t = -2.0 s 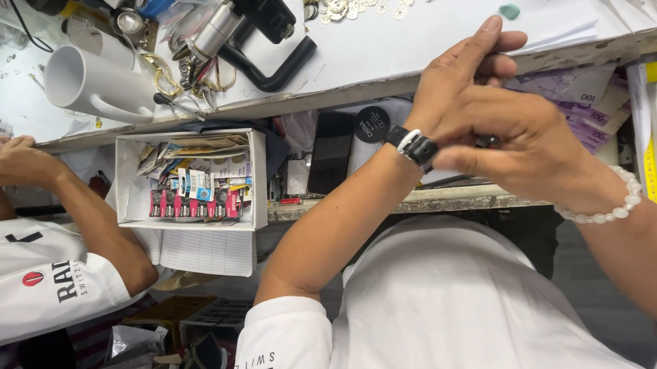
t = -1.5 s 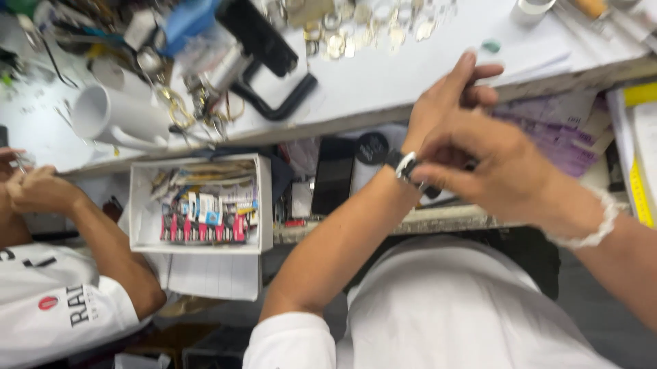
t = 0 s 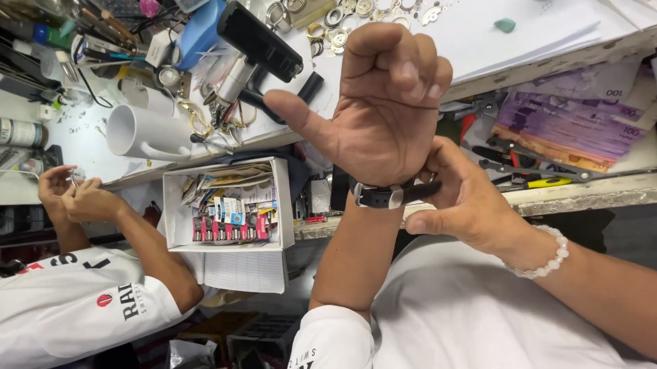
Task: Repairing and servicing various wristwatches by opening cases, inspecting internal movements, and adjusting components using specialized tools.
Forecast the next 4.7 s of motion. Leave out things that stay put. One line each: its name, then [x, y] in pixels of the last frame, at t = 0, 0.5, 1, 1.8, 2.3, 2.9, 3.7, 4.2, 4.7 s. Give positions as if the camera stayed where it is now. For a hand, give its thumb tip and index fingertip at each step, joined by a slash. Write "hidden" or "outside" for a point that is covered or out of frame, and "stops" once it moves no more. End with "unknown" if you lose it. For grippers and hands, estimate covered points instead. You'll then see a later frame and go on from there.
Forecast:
left hand: [269, 104]/[395, 36] [254, 145]/[407, 67] [313, 53]/[380, 32] [407, 149]/[402, 100] [418, 126]/[413, 119] [421, 127]/[415, 120] [412, 123]/[411, 118] [417, 123]/[414, 119] [417, 125]/[415, 119]
right hand: [403, 215]/[407, 158] [396, 212]/[409, 168] [416, 200]/[426, 177] [415, 93]/[416, 32] outside outside outside outside outside

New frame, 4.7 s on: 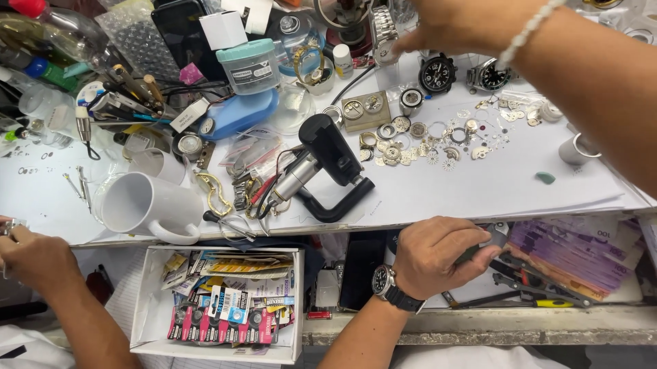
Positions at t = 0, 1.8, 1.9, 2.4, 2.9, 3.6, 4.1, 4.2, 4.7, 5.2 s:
silver steel watch with white dial and wide bezel: hidden [439, 21] [441, 22] [466, 39] [504, 64] [461, 294] [473, 297] [474, 297] [473, 294] [471, 290]
left hand: [498, 248]/[487, 239] [495, 243]/[484, 236] [495, 242]/[484, 236] [494, 238]/[486, 229] [483, 239]/[431, 179] [447, 258]/[470, 247] [469, 267]/[488, 251] [470, 267]/[488, 250] [468, 264]/[487, 250] [467, 260]/[484, 244]
right hand: [391, 49]/[411, 10] [441, 52]/outside unknown

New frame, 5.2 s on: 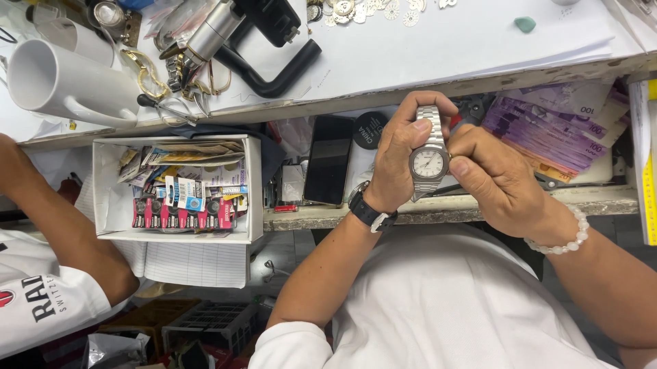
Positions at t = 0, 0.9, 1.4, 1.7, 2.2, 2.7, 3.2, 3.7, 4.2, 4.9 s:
silver steel watch with white dial and wide bezel: [428, 163] [428, 157] [432, 161] [430, 157] [430, 158] [432, 159] [433, 159] [433, 150] [435, 147] [438, 149]
left hand: [425, 127]/[451, 114] [426, 120]/[449, 105] [431, 126]/[452, 110] [428, 120]/[450, 103] [424, 121]/[446, 100] [427, 121]/[451, 100] [430, 119]/[451, 100] [426, 114]/[450, 90] [432, 108]/[454, 83] [438, 108]/[459, 85]
right hand: [460, 161]/[454, 174] [465, 157]/[455, 158] [461, 155]/[461, 164] [464, 153]/[455, 152] [461, 154]/[457, 150] [466, 153]/[459, 168] [463, 160]/[461, 158] [465, 145]/[455, 148] [465, 139]/[462, 142] [473, 140]/[466, 153]

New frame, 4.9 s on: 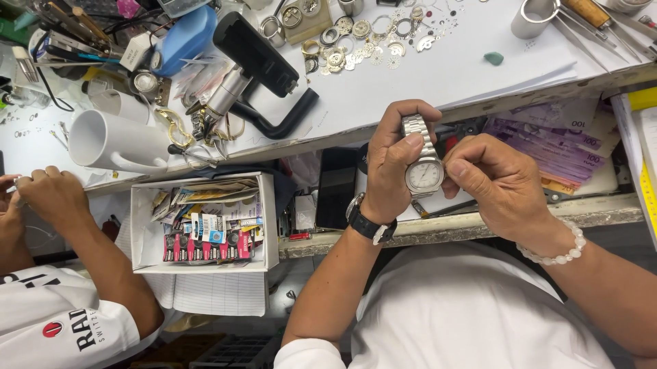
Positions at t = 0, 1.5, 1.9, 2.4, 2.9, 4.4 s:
right hand: [455, 164]/[452, 176] [455, 176]/[453, 177] [452, 181]/[448, 176] [451, 179]/[448, 182] [448, 182]/[449, 183] [451, 177]/[454, 181]

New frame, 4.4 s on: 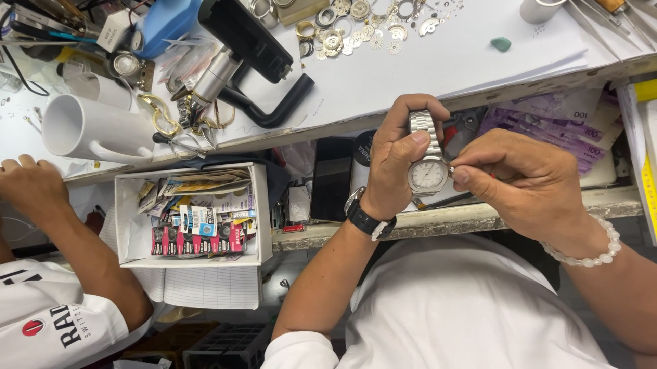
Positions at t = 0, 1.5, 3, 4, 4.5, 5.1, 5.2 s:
silver steel watch with white dial and wide bezel: [427, 174] [436, 185] [443, 182] [443, 188] [446, 190] [442, 187] [444, 184]
left hand: [423, 137]/[441, 119] [436, 146]/[457, 125] [443, 144]/[460, 129] [445, 144]/[467, 125] [444, 152]/[462, 137] [440, 147]/[457, 130] [441, 146]/[458, 128]
right hand: [455, 172]/[458, 176] [464, 173]/[456, 186] [475, 176]/[467, 188] [471, 180]/[463, 199] [470, 189]/[473, 199] [465, 185]/[468, 187] [467, 179]/[465, 186]

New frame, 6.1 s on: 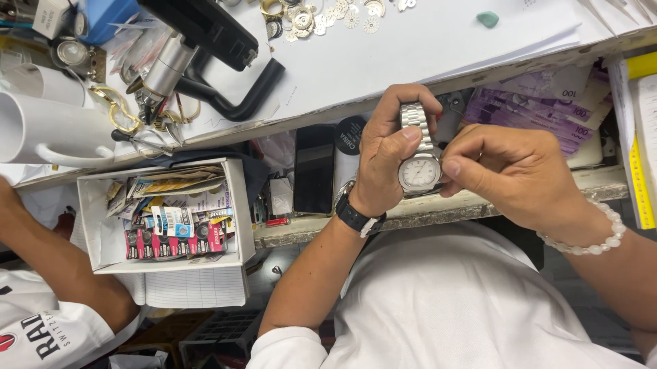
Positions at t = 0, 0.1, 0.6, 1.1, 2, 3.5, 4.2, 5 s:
silver steel watch with white dial and wide bezel: [419, 172] [418, 172] [414, 171] [417, 172] [417, 179] [414, 186] stops
left hand: [414, 132]/[435, 111] [412, 131]/[433, 110] [404, 132]/[426, 110] [408, 132]/[431, 114] [413, 139]/[439, 116] [408, 147]/[431, 124] [410, 139]/[436, 114] [411, 148]/[433, 126]
right hand: [444, 166]/[444, 176] [447, 176]/[448, 162] [442, 169]/[449, 159] [442, 160]/[448, 160] [446, 175]/[451, 181] [447, 181]/[444, 186] [447, 179]/[444, 181] [444, 194]/[447, 182]

